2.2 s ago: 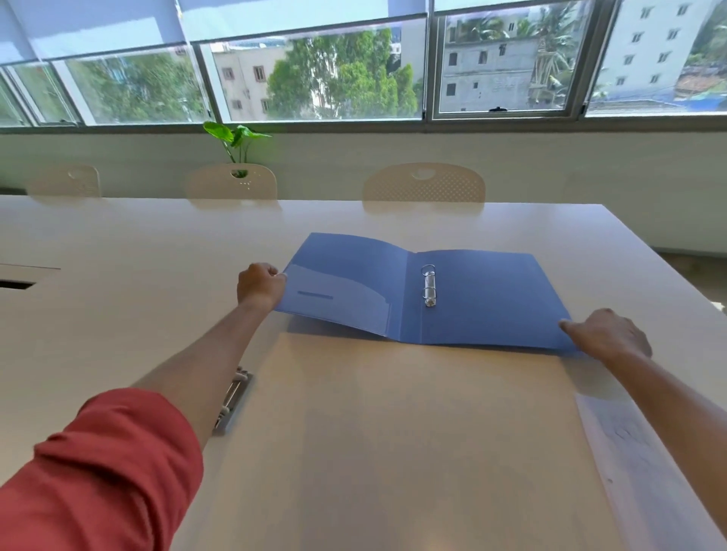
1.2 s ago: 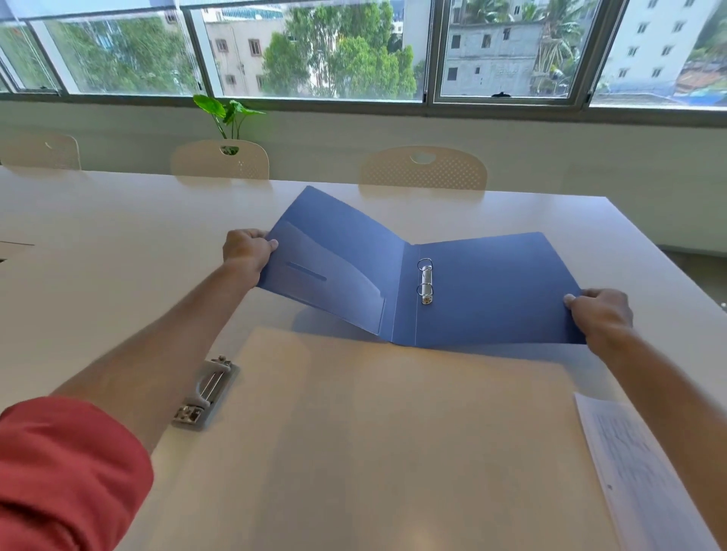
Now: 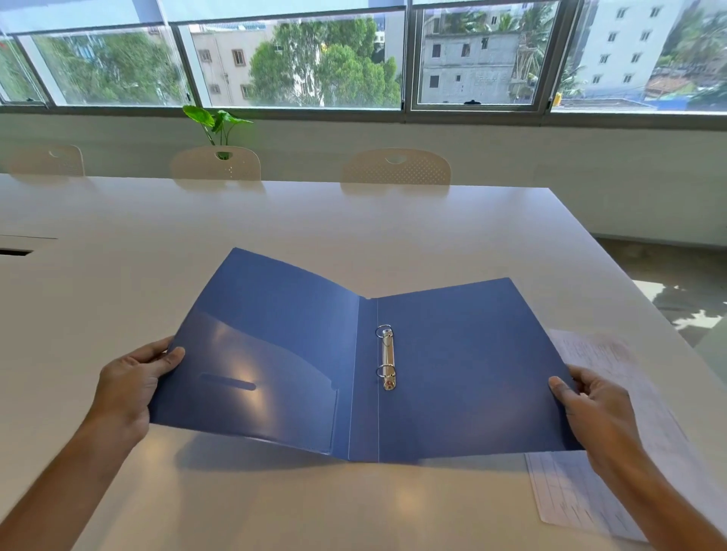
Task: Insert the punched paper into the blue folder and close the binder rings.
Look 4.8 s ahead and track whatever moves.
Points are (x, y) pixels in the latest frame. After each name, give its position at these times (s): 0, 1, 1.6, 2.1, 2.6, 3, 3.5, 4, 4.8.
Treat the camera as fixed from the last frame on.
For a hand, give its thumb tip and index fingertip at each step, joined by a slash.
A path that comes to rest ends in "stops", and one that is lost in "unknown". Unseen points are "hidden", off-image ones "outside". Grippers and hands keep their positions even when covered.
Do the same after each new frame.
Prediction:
punched paper sheets: (613, 426) (613, 426) (613, 426) (613, 426) (613, 426) (613, 426) (613, 426) (613, 426) (591, 436)
left hand: (183, 351)/(183, 338) (294, 353)/(294, 334) (385, 368)/(394, 366) (384, 370)/(392, 372) (380, 371)/(386, 374) (375, 371)/(379, 372) (382, 375)/(384, 366) (452, 366)/(447, 343) (571, 444)/(559, 399)
right hand: (555, 376)/(550, 365) (450, 380)/(450, 360) (393, 369)/(391, 371) (401, 372)/(399, 377) (405, 374)/(403, 379) (409, 376)/(407, 380) (404, 371)/(402, 372) (525, 343)/(519, 328) (582, 363)/(626, 332)

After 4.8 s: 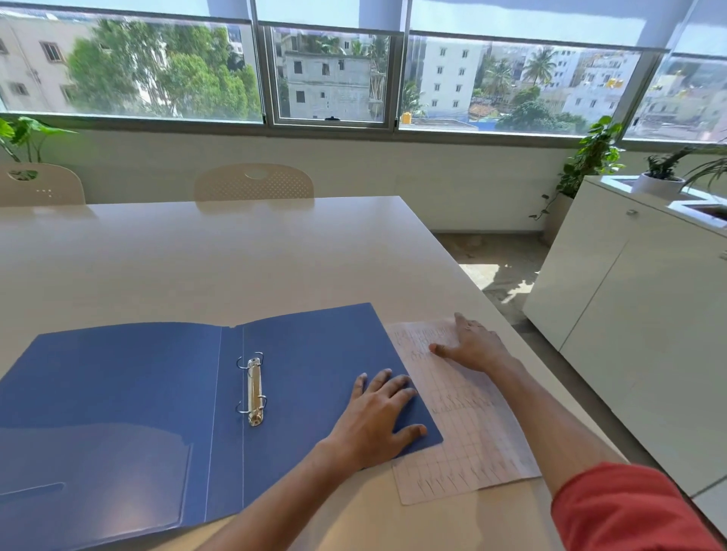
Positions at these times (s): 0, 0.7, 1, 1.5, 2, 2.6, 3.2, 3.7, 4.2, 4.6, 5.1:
punched paper sheets: (457, 403) (459, 401) (465, 399) (495, 379) (523, 366) (448, 331) (439, 276) (506, 279) (532, 304) (526, 307) (488, 287)
left hand: (423, 423)/(413, 384) (425, 423)/(415, 384) (423, 422)/(413, 383) (423, 400)/(411, 368) (434, 339)/(446, 345) (385, 288)/(404, 302) (369, 258)/(386, 263) (434, 259)/(448, 266) (479, 300)/(482, 300) (478, 318)/(478, 308) (471, 299)/(461, 293)
right hand: (430, 347)/(459, 313) (469, 347)/(473, 345) (491, 355)/(488, 357) (548, 324)/(539, 341) (569, 300)/(551, 298) (523, 282)/(508, 289) (478, 298)/(480, 276) (545, 293)/(545, 285) (557, 324)/(565, 312) (543, 335)/(561, 322) (578, 339)/(565, 330)

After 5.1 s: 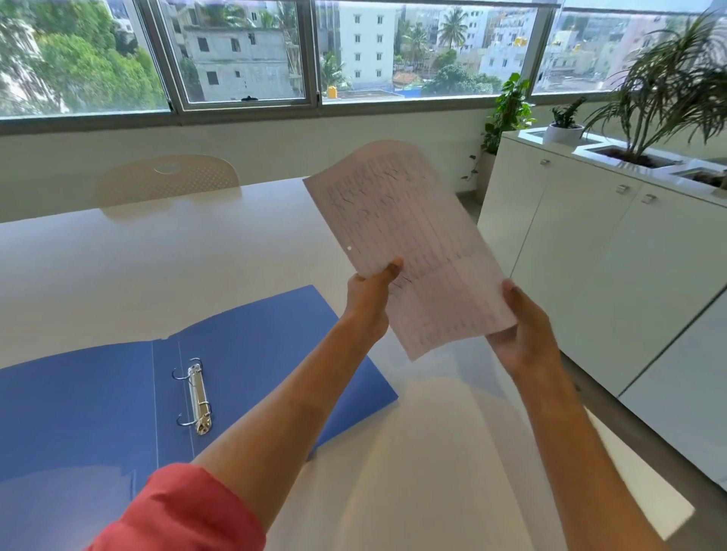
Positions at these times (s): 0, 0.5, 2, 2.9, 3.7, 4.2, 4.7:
punched paper sheets: (415, 248) (423, 283) (426, 269) (341, 219) (274, 281) (247, 332) (251, 336)
left hand: (402, 262)/(393, 258) (364, 270)/(372, 264) (354, 274)/(354, 262) (251, 186)/(244, 199) (196, 345)/(201, 344) (180, 397)/(195, 398) (192, 400)/(197, 402)
right hand: (498, 282)/(488, 276) (481, 278)/(477, 261) (494, 270)/(503, 250) (372, 190)/(367, 194) (305, 235)/(300, 245) (264, 282)/(257, 292) (274, 285)/(268, 294)

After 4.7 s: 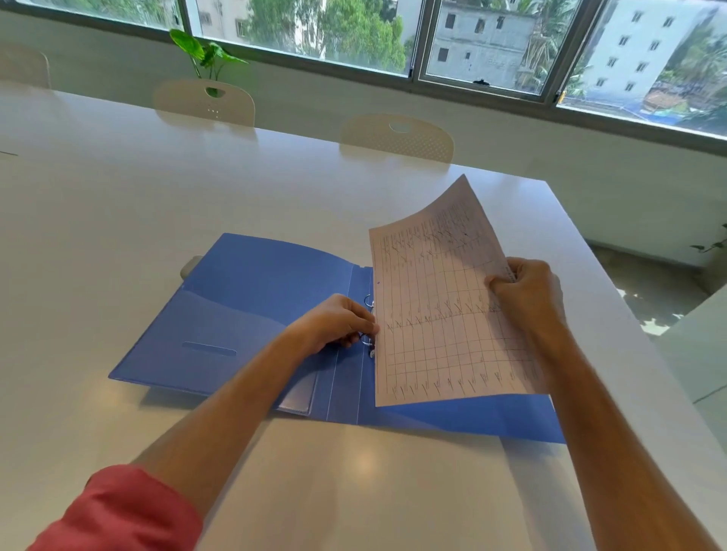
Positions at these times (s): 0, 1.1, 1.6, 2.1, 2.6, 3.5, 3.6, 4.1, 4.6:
punched paper sheets: (448, 304) (454, 315) (452, 315) (447, 312) (448, 321) (450, 321) (451, 322) (447, 338) (444, 344)
left hand: (375, 328)/(377, 332) (378, 329)/(381, 335) (373, 299)/(372, 304) (373, 290)/(380, 294) (378, 287)/(382, 295) (381, 293)/(386, 300) (383, 294)/(386, 302) (385, 311)/(384, 305) (379, 310)/(380, 303)
right hand: (494, 271)/(483, 277) (502, 286)/(492, 290) (498, 279)/(490, 287) (490, 275)/(482, 282) (489, 294)/(483, 297) (494, 293)/(488, 294) (495, 297)/(491, 299) (490, 322)/(488, 323) (486, 328)/(491, 326)

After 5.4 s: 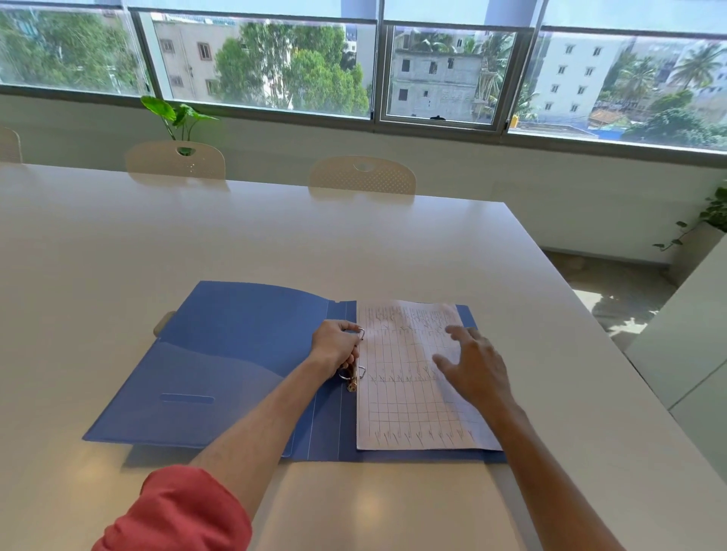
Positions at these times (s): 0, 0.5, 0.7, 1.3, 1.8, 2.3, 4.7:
left hand: (351, 342)/(360, 331) (334, 345)/(338, 350) (336, 364)/(344, 370) (336, 370)/(341, 376) (337, 367)/(341, 375) (360, 385)/(350, 384) (290, 315)/(297, 318)
right hand: (434, 355)/(448, 327) (369, 363)/(365, 354) (365, 362)/(359, 359) (364, 367)/(360, 373) (365, 368)/(360, 374) (347, 383)/(358, 384) (458, 363)/(485, 356)

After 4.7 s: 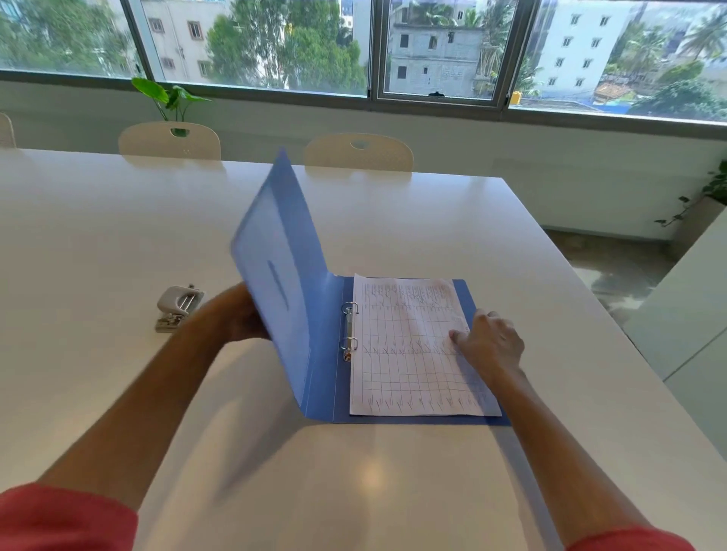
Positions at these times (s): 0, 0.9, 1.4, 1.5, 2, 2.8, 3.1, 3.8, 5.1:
blue ring binder folder: (338, 344) (424, 329) (421, 339) (421, 340) (422, 337) (414, 309) (396, 292) (347, 234) (338, 235)
left hand: (286, 282)/(293, 285) (366, 323)/(344, 314) (372, 329)/(345, 316) (373, 328)/(345, 315) (368, 324)/(342, 308) (359, 299)/(340, 283) (338, 275)/(338, 268) (299, 223)/(299, 217) (293, 225)/(295, 227)
right hand: (452, 329)/(478, 322) (494, 327)/(490, 328) (474, 342)/(483, 334) (475, 346)/(484, 336) (476, 345)/(480, 334) (476, 318)/(475, 316) (463, 304)/(461, 296) (401, 239)/(398, 237) (389, 240)/(389, 246)

